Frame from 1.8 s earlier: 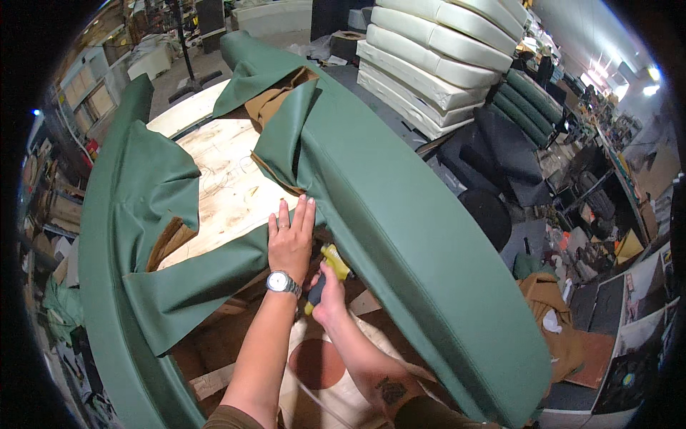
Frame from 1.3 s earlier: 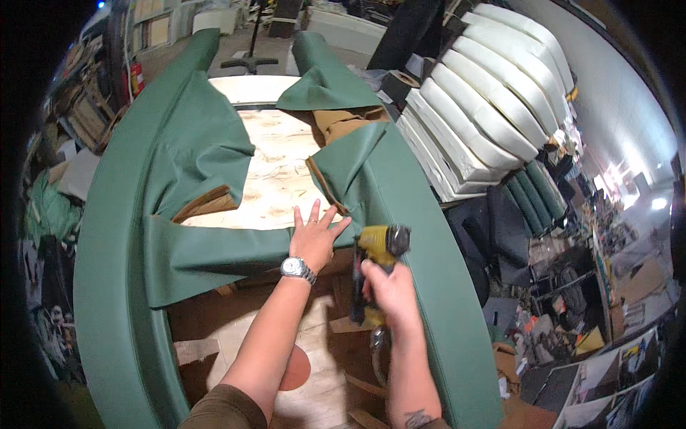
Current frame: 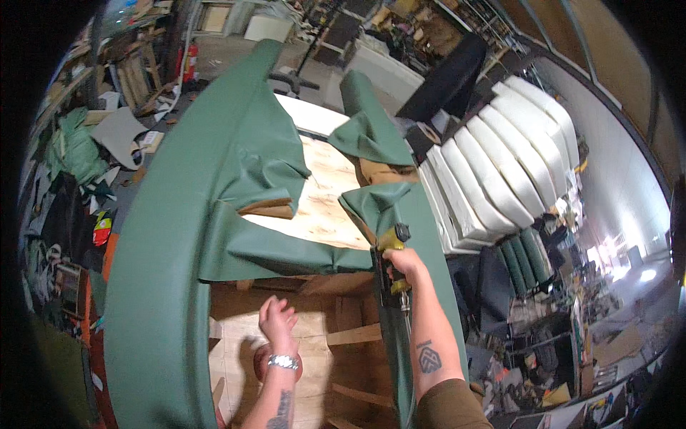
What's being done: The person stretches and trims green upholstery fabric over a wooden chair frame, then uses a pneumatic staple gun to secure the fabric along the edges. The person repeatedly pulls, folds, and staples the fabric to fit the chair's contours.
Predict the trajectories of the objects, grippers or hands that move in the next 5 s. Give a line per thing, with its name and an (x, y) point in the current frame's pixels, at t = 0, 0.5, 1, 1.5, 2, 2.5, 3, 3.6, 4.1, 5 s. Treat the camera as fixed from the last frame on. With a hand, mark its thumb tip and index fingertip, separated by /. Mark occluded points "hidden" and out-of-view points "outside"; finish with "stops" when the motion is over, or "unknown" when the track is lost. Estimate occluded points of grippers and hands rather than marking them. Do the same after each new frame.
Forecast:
yellow and black pneumatic staple gun: (392, 255) (426, 264) (432, 284) stops
green upholstery fabric flap: (279, 251) (283, 250) (263, 253) (259, 257) (294, 289) (281, 285) (302, 268) (279, 272) (278, 270) (297, 255)
left hand: (274, 300)/(273, 298) (238, 282)/(241, 279) (233, 281)/(231, 274) (244, 285)/(234, 280) (281, 315)/(285, 308) (245, 302)/(242, 290) (228, 291)/(227, 283) (225, 282)/(231, 277) (228, 276)/(223, 269) (217, 260)/(216, 256)
right hand: (384, 257)/(386, 263) (432, 284)/(436, 257) (302, 237)/(301, 217) (260, 232)/(244, 197) (284, 256)/(275, 226) (238, 252)/(231, 250) (233, 251)/(227, 244) (225, 242)/(238, 239) (234, 250)/(239, 238) (219, 229)/(227, 227)

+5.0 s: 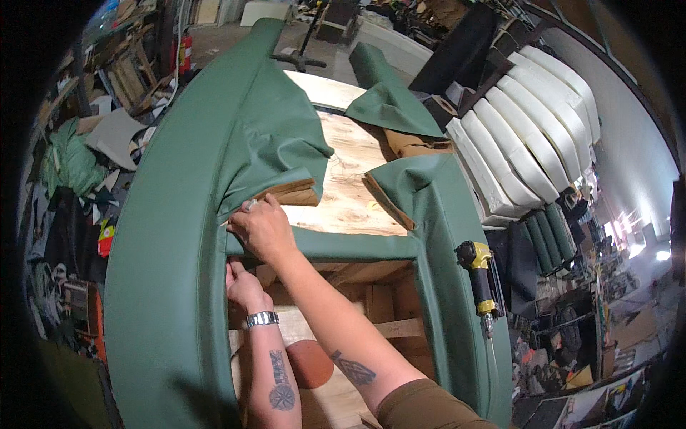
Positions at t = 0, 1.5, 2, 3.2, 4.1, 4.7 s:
yellow and black pneumatic staple gun: (478, 272) (478, 272) (479, 267) (271, 220) (293, 319) (254, 288)
green upholstery fabric flap: (324, 247) (327, 246) (323, 244) (271, 236) (321, 242) (322, 242)
left hand: (232, 260)/(230, 255) (236, 230)/(238, 242) (241, 229)/(234, 233) (239, 227)/(233, 232) (247, 269)/(243, 263) (259, 271)/(263, 274)
right hand: (230, 226)/(239, 223) (230, 218)/(249, 204) (466, 274)/(491, 244) (275, 232)/(285, 239) (310, 336)/(295, 301) (256, 304)/(260, 271)

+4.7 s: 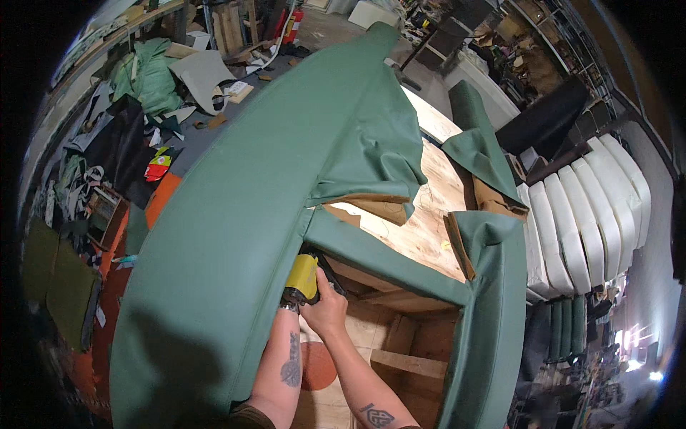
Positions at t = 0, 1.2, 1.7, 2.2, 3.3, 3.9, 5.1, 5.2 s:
yellow and black pneumatic staple gun: (307, 279) (484, 315) (485, 304) (471, 289) (430, 271) (391, 240) (358, 331) (384, 337)
green upholstery fabric flap: (381, 260) (386, 265) (383, 262) (377, 262) (370, 258) (355, 245) (389, 262) (389, 262)
left hand: (310, 263)/(310, 267) (398, 269)/(377, 247) (417, 261)/(402, 255) (416, 262)/(402, 254) (354, 234)/(352, 223) (352, 202)/(354, 200) (376, 292)/(362, 275) (376, 308)/(356, 295)
right hand: (300, 295)/(318, 265) (484, 306)/(469, 316) (494, 287)/(470, 310) (473, 270)/(454, 299) (430, 245)/(419, 280) (386, 217)/(383, 258) (348, 339)/(365, 325) (368, 341)/(377, 336)

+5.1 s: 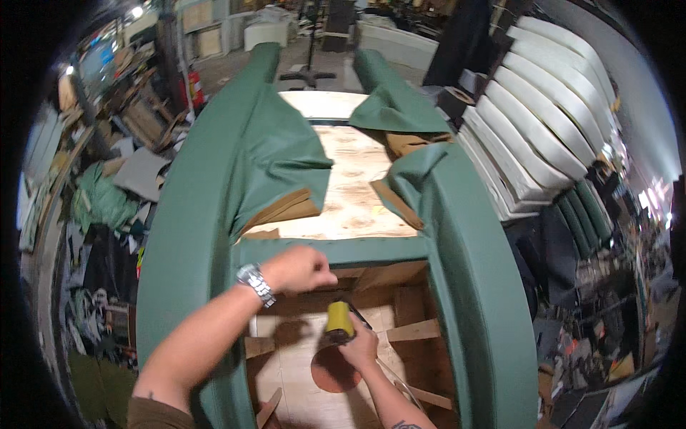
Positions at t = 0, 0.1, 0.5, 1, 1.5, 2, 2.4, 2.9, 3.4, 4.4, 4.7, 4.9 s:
yellow and black pneumatic staple gun: (342, 323) (373, 318) (385, 314) (378, 297) (351, 293) (341, 325) outside hidden outside outside stops
left hand: (328, 284)/(314, 274) (343, 296)/(325, 292) (327, 270)/(328, 273) (318, 267)/(319, 273) (308, 269)/(307, 270) (247, 323)/(244, 318) (304, 357)/(302, 350) outside outside outside outside outside
right hand: (338, 333)/(347, 315) (359, 327)/(367, 320) (378, 309)/(372, 303) (370, 295)/(363, 289) (337, 290)/(331, 295) (324, 318)/(322, 325) outside/(398, 424) unknown

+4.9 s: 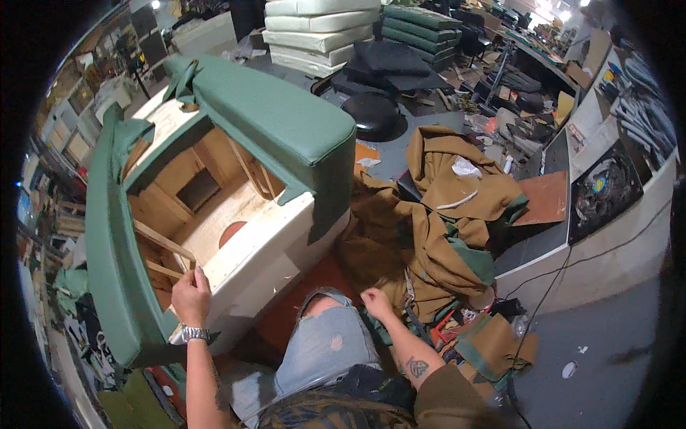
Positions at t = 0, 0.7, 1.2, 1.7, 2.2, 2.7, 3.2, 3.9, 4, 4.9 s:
green upholstery armrest cover: (279, 123) (268, 143) (265, 155) (258, 158) (255, 164) (255, 169) (256, 171) (275, 152) (275, 155) (264, 154)
left hand: (197, 269)/(198, 282) (299, 263)/(291, 263) (330, 243)/(316, 255) (344, 249)/(326, 273) (340, 253)/(319, 280) (341, 254)/(322, 282) (326, 271)/(317, 280) (332, 258)/(318, 271) (330, 261)/(316, 275) (319, 234)/(337, 215)
right hand: (360, 294)/(362, 293) (322, 238)/(315, 244) (344, 213)/(330, 218) (336, 191)/(338, 202) (327, 181)/(329, 184) (321, 167)/(326, 174) (328, 165)/(334, 176) (346, 227)/(336, 241) (344, 232)/(332, 245) (312, 238)/(307, 243)

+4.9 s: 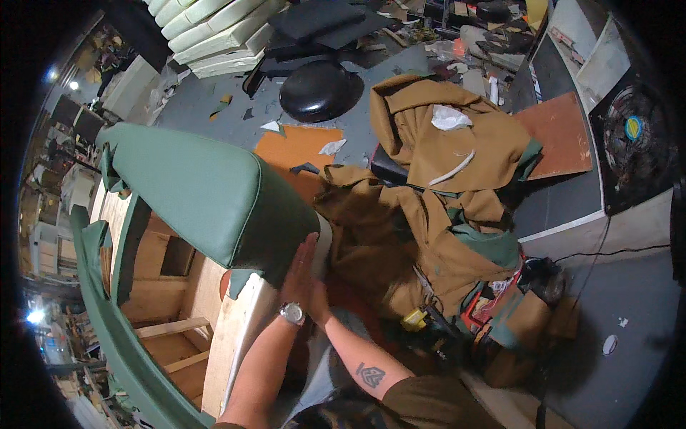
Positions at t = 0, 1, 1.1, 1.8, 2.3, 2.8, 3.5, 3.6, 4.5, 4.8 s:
left hand: (303, 271)/(313, 244) (302, 307)/(290, 298) (302, 300)/(291, 292) (311, 285)/(307, 298) (316, 293)/(311, 312) (316, 255)/(320, 226) (300, 286)/(303, 264) (299, 294)/(304, 272) (293, 307)/(296, 286) (289, 309)/(296, 289)
right hand: (298, 277)/(297, 278) (320, 265)/(319, 267) (308, 258)/(309, 264) (318, 251)/(318, 268) (319, 263)/(316, 276) (306, 271)/(308, 274) (305, 280)/(302, 281) (323, 267)/(320, 270) (302, 195)/(293, 199) (291, 183)/(281, 197)

